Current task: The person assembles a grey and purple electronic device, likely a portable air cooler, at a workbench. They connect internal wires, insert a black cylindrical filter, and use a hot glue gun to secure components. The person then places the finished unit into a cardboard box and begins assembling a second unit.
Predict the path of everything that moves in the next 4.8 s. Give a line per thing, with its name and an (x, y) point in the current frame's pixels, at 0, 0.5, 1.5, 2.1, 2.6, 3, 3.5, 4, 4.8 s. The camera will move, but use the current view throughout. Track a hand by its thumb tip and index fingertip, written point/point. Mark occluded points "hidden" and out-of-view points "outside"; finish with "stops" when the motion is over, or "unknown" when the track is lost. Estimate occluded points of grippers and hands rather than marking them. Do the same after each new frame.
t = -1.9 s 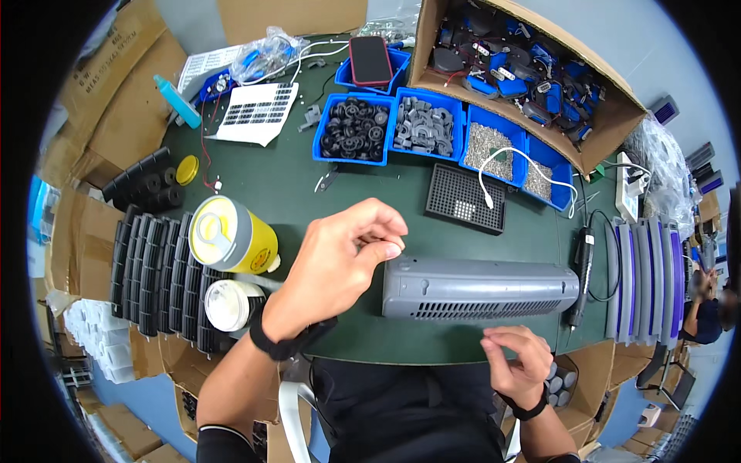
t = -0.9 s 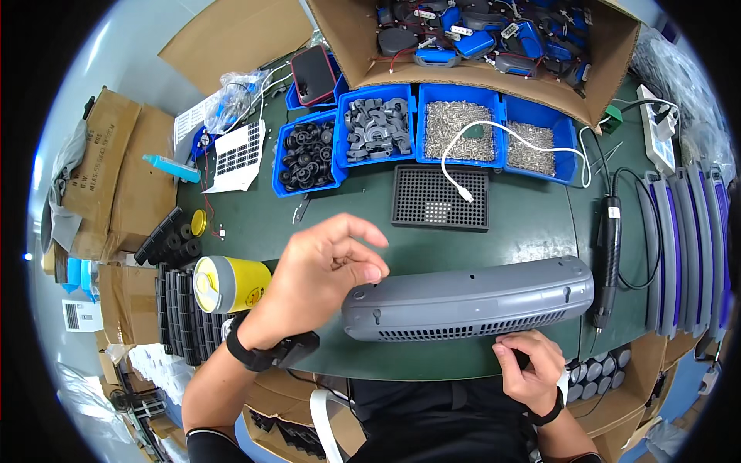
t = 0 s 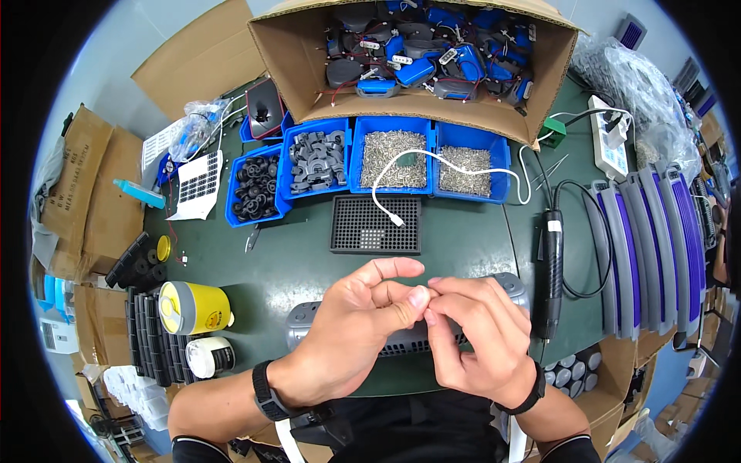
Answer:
grey and purple air cooler unit: (408, 324) (408, 324) (408, 324) (408, 324) (408, 324) (408, 324) (408, 324) (421, 313) (435, 305)
black corded electric screwdriver: (551, 273) (551, 273) (551, 273) (551, 273) (551, 273) (551, 273) (551, 273) (545, 261) (605, 342)
left hand: (421, 292)/(418, 265) (397, 285)/(392, 257) (397, 293)/(409, 271) (400, 297)/(418, 258) (397, 291)/(402, 260) (399, 288)/(402, 258) (399, 212)/(387, 187) (392, 329)/(378, 294) (433, 318)/(382, 288)
right hand: (436, 308)/(440, 300) (506, 287)/(506, 283) (505, 275)/(506, 270) (508, 277)/(503, 275) (512, 279)/(503, 276) (512, 281)/(511, 272) (555, 282)/(557, 272) (528, 287)/(556, 296) (583, 321)/(614, 295)

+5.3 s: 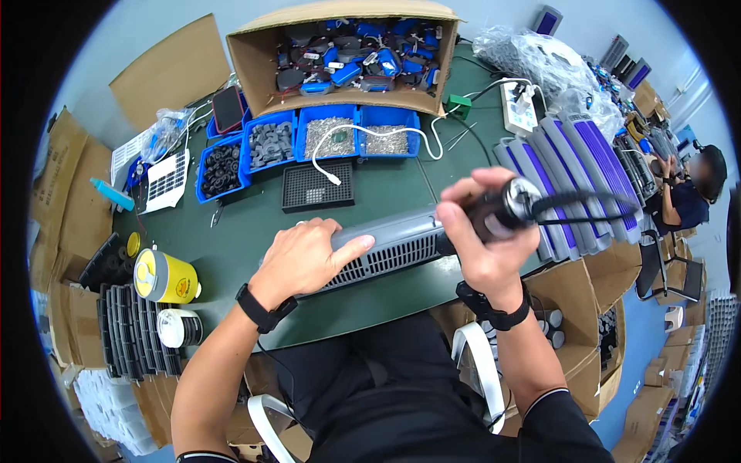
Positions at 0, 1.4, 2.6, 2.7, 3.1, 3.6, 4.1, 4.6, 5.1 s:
grey and purple air cooler unit: (375, 247) (370, 249) (393, 245) (394, 245) (383, 247) (379, 250) (403, 241) (403, 242) (399, 251)
black corded electric screwdriver: (489, 218) (482, 197) (445, 207) (447, 207) (419, 237) (352, 270) (334, 236) (326, 244) (322, 163)
left hand: (366, 243)/(328, 237) (363, 241)/(328, 241) (345, 231)/(333, 226) (345, 231)/(334, 226) (329, 225)/(331, 217) (330, 228)/(336, 214) (329, 227)/(337, 206) (340, 238)/(346, 194) (304, 241)/(307, 228)
right hand: (436, 200)/(469, 165) (433, 195)/(456, 150) (386, 208)/(412, 172) (388, 207)/(412, 172) (359, 240)/(400, 160) (291, 274)/(326, 209) (277, 237)/(294, 191) (267, 258)/(283, 213) (269, 177)/(289, 119)

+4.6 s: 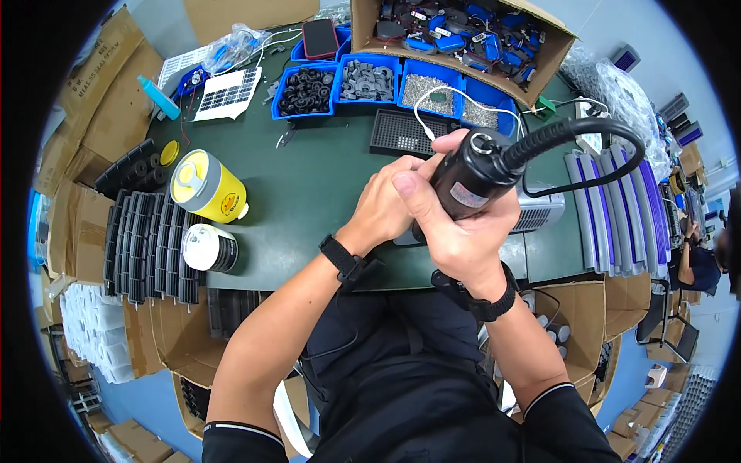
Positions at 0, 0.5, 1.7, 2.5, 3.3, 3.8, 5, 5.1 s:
grey and purple air cooler unit: (477, 214) (468, 215) (478, 205) (442, 227) (433, 227) (420, 233) (433, 260) (432, 264)
black corded electric screwdriver: (465, 183) (501, 99) (439, 115) (503, 120) (495, 131) (550, 145) (559, 198) (554, 200)
left hand: (429, 191)/(447, 149) (390, 184)/(391, 172) (394, 190)/(391, 166) (362, 202)/(350, 183) (357, 209)/(347, 182) (322, 215)/(318, 186) (355, 302)/(325, 220) (350, 308)/(329, 230)
right hand: (396, 179)/(435, 137) (448, 93)/(477, 53) (379, 144)/(411, 89) (455, 119)/(492, 84) (449, 138)/(493, 98) (525, 128)/(553, 111) (555, 158)/(554, 151) (545, 168)/(550, 154)

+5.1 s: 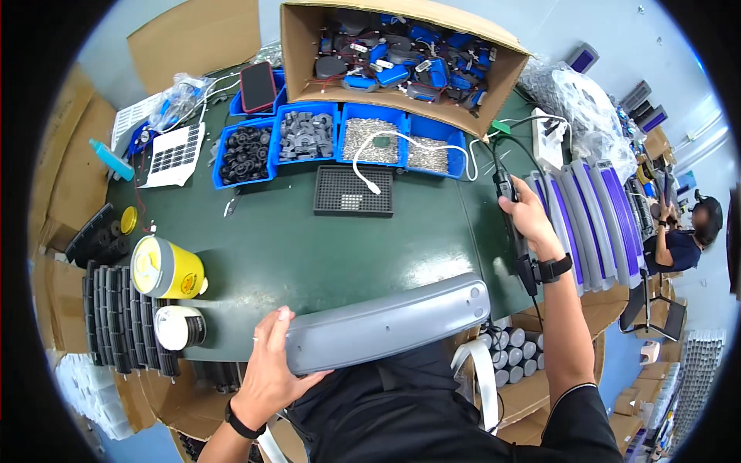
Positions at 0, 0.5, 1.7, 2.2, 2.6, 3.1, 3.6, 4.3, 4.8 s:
grey and purple air cooler unit: (389, 324) (385, 335) (389, 324) (388, 325) (389, 325) (388, 325) (388, 325) (383, 327) (568, 377)
black corded electric screwdriver: (514, 229) (500, 223) stops
left hand: (319, 369)/(283, 310) (315, 357)/(279, 286) (273, 297)/(307, 310) (274, 299)/(307, 309) (274, 299)/(307, 309) (275, 300)/(307, 308) (275, 300)/(307, 309) (272, 299)/(304, 307) (428, 354)/(438, 337)
right hand: (502, 200)/(506, 181) (492, 306)/(464, 259) (481, 322)/(470, 276) (482, 322)/(473, 276) (483, 323)/(474, 276) (485, 326)/(474, 274) (484, 326)/(474, 273) (480, 324)/(471, 279) (634, 410)/(651, 348)

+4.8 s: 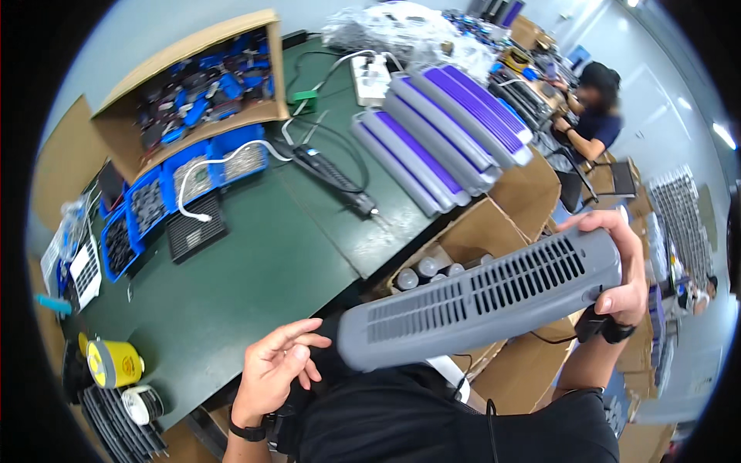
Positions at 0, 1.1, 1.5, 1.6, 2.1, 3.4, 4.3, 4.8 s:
grey and purple air cooler unit: (480, 299) (461, 261) (459, 267) (458, 266) (479, 252) hidden hidden hidden
left hand: (292, 341)/(306, 320) (227, 301)/(226, 304) (231, 297)/(232, 299) (235, 296)/(235, 297) (239, 317)/(240, 324) unknown
right hand: (587, 306)/(572, 218) (450, 266)/(462, 252) (444, 268)/(458, 260) (445, 268)/(459, 260) (437, 283)/(439, 276) (271, 362)/(218, 341) (267, 379)/(203, 353) (263, 376)/(203, 357)

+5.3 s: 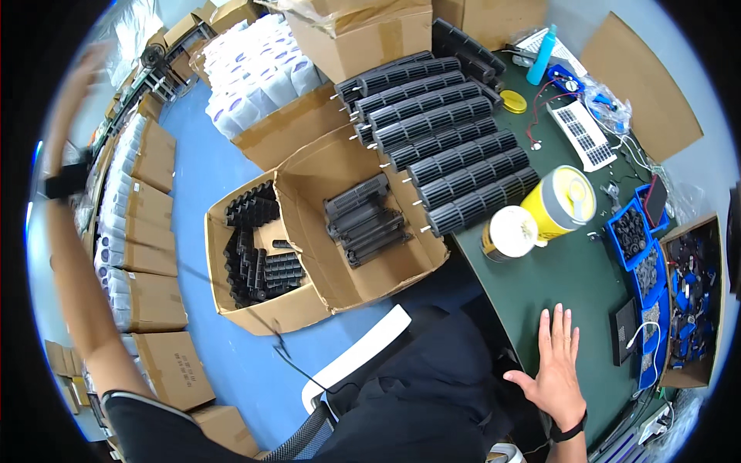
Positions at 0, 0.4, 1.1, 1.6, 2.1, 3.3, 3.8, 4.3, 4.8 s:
grey vented housing half: hidden hidden hidden hidden hidden (634, 415) (606, 363) stops
grey housing half with red wires: hidden hidden hidden hidden hidden (600, 456) (579, 392) (567, 392) (566, 390)
right hand: (507, 378)/(551, 315) (512, 364)/(547, 299) (519, 392)/(554, 348) (512, 411)/(542, 371) (508, 363)/(527, 310) (620, 436)/(616, 396) (594, 436)/(612, 402) (597, 430)/(612, 405) (579, 438)/(605, 407)

